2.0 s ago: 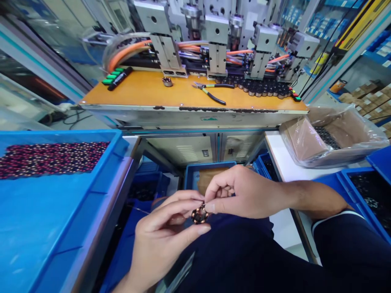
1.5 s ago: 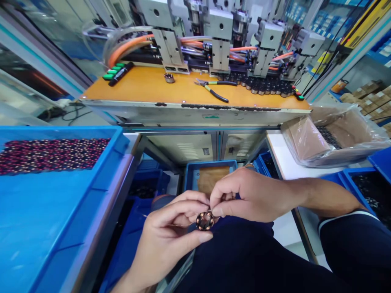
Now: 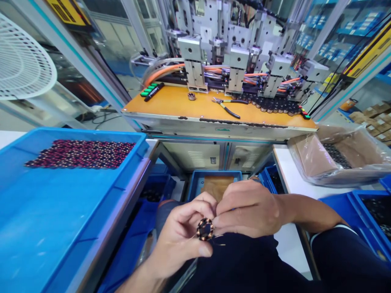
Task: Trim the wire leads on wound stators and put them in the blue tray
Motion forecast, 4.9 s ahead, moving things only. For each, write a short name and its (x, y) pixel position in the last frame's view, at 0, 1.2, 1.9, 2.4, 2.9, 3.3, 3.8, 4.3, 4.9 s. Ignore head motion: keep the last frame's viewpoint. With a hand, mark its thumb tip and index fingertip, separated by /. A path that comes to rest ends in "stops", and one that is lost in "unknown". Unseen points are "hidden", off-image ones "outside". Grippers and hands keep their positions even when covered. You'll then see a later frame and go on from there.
copper-wound stator: (205, 229) (213, 217) (203, 212) (205, 208) (198, 224) (187, 212) (192, 210) (200, 207) (197, 201)
left hand: (210, 256)/(210, 226) (189, 253)/(192, 225) (167, 281)/(169, 235) (186, 233)/(200, 208) (181, 227)/(210, 220) (177, 248)/(170, 229) (188, 220)/(200, 208) (201, 222)/(182, 209) (199, 212)/(187, 206)
right hand: (215, 239)/(214, 230) (226, 213)/(222, 217) (215, 210)/(212, 210) unknown

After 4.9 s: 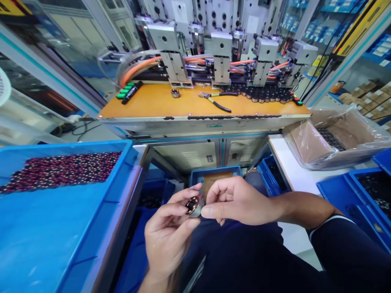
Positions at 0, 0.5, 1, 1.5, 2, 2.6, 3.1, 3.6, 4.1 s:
copper-wound stator: (194, 207) (209, 195) (204, 198) (200, 202) (202, 208) (179, 207) (183, 198) (195, 197) (194, 201)
green and black wire cutters: (216, 100) (216, 100) (216, 100) (216, 100) (216, 100) (216, 99) (236, 143) (229, 213) (227, 213)
left hand: (199, 217)/(184, 213) (187, 198)/(183, 189) (205, 209)/(205, 195) (200, 209)/(202, 201) (202, 218)/(206, 212) (180, 217)/(179, 213) (182, 208)/(182, 204) (193, 208)/(193, 202) (192, 212)/(193, 206)
right hand: (195, 222)/(206, 208) (210, 200)/(209, 191) (209, 223)/(207, 204) (231, 185)/(231, 187) (211, 209)/(219, 215) (207, 105)/(214, 96) (240, 152)/(227, 140) (234, 225)/(214, 199) (232, 222)/(213, 200)

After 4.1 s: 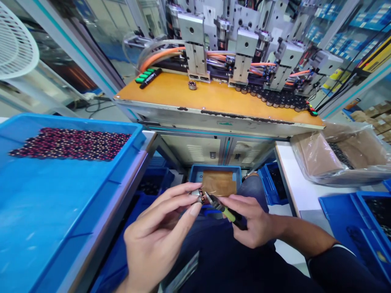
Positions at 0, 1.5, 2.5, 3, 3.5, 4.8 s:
copper-wound stator: (199, 196) (198, 201) (175, 216) (27, 236) (112, 163) hidden
green and black wire cutters: (229, 214) (233, 221) (233, 119) (225, 93) hidden (229, 95)
left hand: (195, 206)/(198, 201) (193, 214)/(169, 203) (173, 221)/(170, 210) (33, 233)/(47, 221) (117, 160)/(118, 159) (200, 73)/(195, 68)
right hand: (231, 224)/(216, 198) (243, 258)/(215, 211) (237, 137)/(226, 111) (227, 100)/(231, 93) unknown

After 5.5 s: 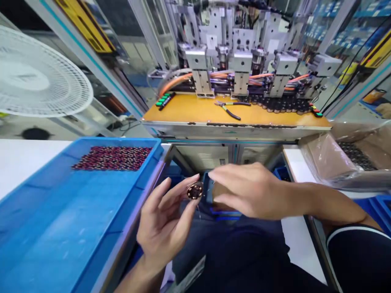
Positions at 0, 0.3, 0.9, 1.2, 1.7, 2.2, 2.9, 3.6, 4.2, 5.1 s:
copper-wound stator: (195, 191) (210, 196) (211, 204) (206, 204) (204, 203) (216, 211) (213, 215) (216, 223) (217, 228) (212, 231)
left hand: (197, 201)/(167, 181) (214, 203)/(194, 174) (213, 211)/(181, 186) (208, 212)/(181, 185) (209, 210)/(191, 187) (216, 223)/(215, 202) (217, 218)/(215, 203) (219, 231)/(215, 212) (218, 239)/(216, 216) (212, 250)/(217, 222)
right hand: (219, 193)/(216, 185) (227, 213)/(227, 218) (216, 214)/(224, 200) (217, 211)/(225, 202) (222, 206)/(225, 210) (214, 211)/(223, 206) (233, 216)/(239, 213) (219, 214)/(227, 208) (226, 221)/(225, 224) (238, 224)/(232, 215)

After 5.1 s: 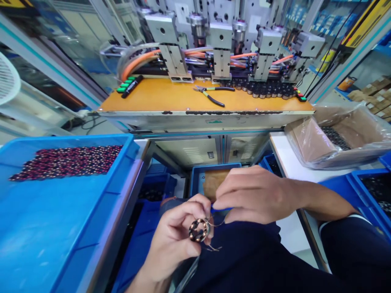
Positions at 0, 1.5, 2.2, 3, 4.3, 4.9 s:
copper-wound stator: (199, 230) (205, 208) (208, 212) hidden (191, 212) (192, 205)
left hand: (197, 254)/(203, 220) (200, 219)/(199, 208) (190, 212)/(216, 212) (180, 233)/(199, 210) (184, 251)/(176, 222) (194, 212)/(201, 203)
right hand: (225, 220)/(218, 211) (213, 210)/(214, 210) (215, 219)/(214, 217) unknown

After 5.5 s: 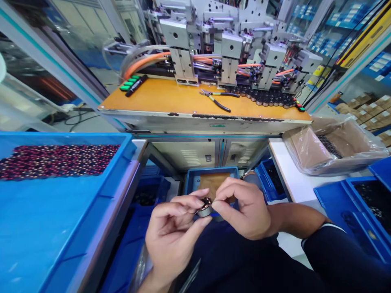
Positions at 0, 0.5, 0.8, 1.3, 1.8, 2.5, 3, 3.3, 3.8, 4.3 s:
copper-wound stator: (204, 208) (199, 209) (214, 194) (218, 196) (216, 197) (218, 203) (195, 195) (174, 204) (170, 198) (182, 198)
green and black wire cutters: (216, 98) (216, 98) (216, 98) (216, 98) (216, 98) (216, 98) (216, 98) (217, 98) (238, 143) (224, 213)
left hand: (207, 216)/(184, 215) (203, 216)/(177, 214) (199, 215)/(177, 206) (214, 207)/(217, 191) (212, 208)/(219, 198) (211, 213)/(217, 205) (194, 207)/(199, 200) (174, 214)/(175, 207) (169, 208)/(167, 201) (183, 207)/(184, 201)
right hand: (214, 205)/(217, 211) (203, 220)/(203, 215) (210, 204)/(210, 190) (224, 206)/(221, 194) (224, 200)/(225, 202) (225, 190)/(225, 196) (214, 104)/(220, 94) (204, 105)/(211, 97) (239, 150)/(228, 136) (233, 230)/(208, 219)

